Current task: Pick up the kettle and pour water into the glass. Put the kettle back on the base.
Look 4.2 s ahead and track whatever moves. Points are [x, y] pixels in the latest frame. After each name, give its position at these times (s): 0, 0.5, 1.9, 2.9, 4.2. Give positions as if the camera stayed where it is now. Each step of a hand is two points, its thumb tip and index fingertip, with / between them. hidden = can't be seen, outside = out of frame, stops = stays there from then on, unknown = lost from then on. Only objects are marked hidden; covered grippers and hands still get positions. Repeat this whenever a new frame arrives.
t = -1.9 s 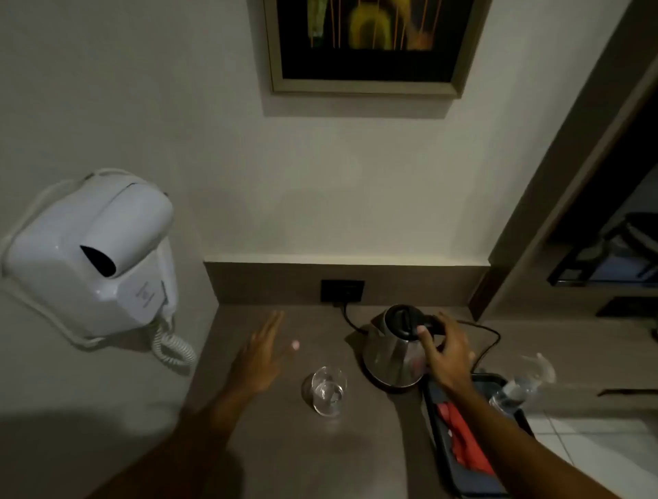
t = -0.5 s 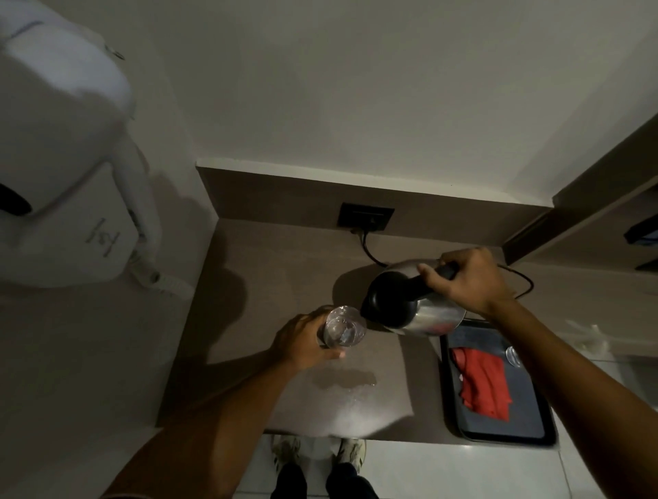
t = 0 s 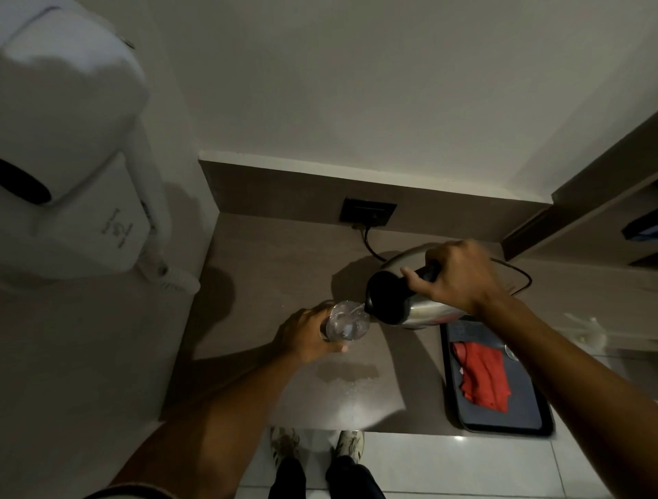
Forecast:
steel electric kettle with black handle: [416, 289] [420, 288] [423, 291] [425, 297] [432, 285]
right hand: [404, 268]/[434, 280] [403, 264]/[444, 278] [396, 260]/[441, 272] [466, 259]/[463, 283] [494, 257]/[482, 276]

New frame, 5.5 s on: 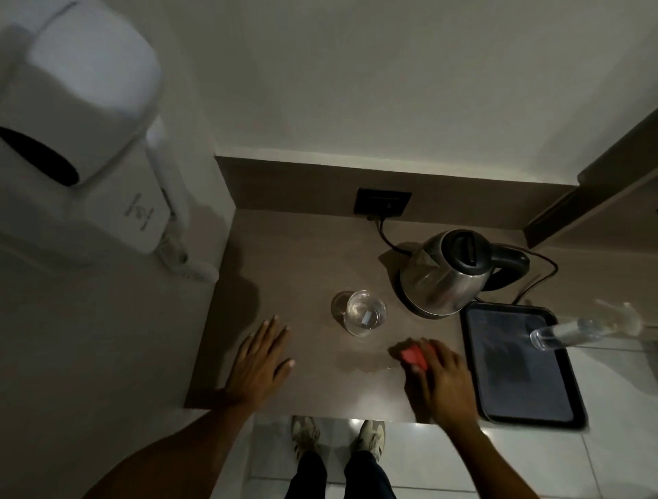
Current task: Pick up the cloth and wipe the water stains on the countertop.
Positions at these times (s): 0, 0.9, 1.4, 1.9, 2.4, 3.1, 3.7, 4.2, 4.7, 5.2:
red cloth: [415, 358] [345, 359] [325, 362] [384, 360] [314, 354] [405, 346] [355, 352] [331, 372] [294, 313] [405, 330]
left hand: [293, 354]/[285, 331] [278, 360]/[272, 331] [273, 360]/[273, 332] [279, 363]/[272, 335] [279, 363]/[274, 335] [277, 365]/[273, 337] [276, 365]/[274, 336] [276, 364]/[269, 330] [272, 365]/[270, 331] [281, 363]/[270, 335]
right hand: [414, 371]/[423, 348] [342, 377]/[349, 365] [316, 378]/[327, 373] [381, 375]/[389, 366] [299, 374]/[315, 353] [399, 359]/[410, 351] [348, 365]/[357, 354] [315, 407]/[329, 373] [287, 334]/[291, 306] [397, 349]/[412, 328]

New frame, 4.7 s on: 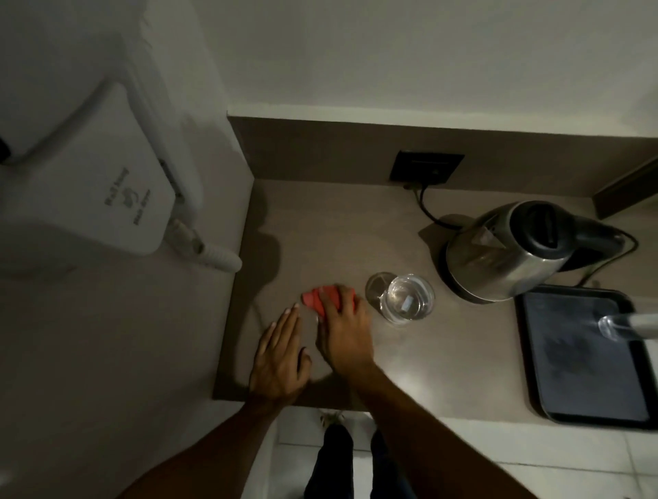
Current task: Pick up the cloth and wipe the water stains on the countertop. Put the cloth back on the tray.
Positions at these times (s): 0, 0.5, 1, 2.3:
red cloth: [328, 301] [454, 319] [396, 377] [566, 352]
left hand: [303, 355]/[299, 317] [313, 353]/[299, 321] [322, 348]/[299, 323] [364, 353]/[336, 333]
right hand: [319, 322]/[322, 291] [443, 338]/[461, 315] [398, 399]/[389, 369] [556, 365]/[564, 334]

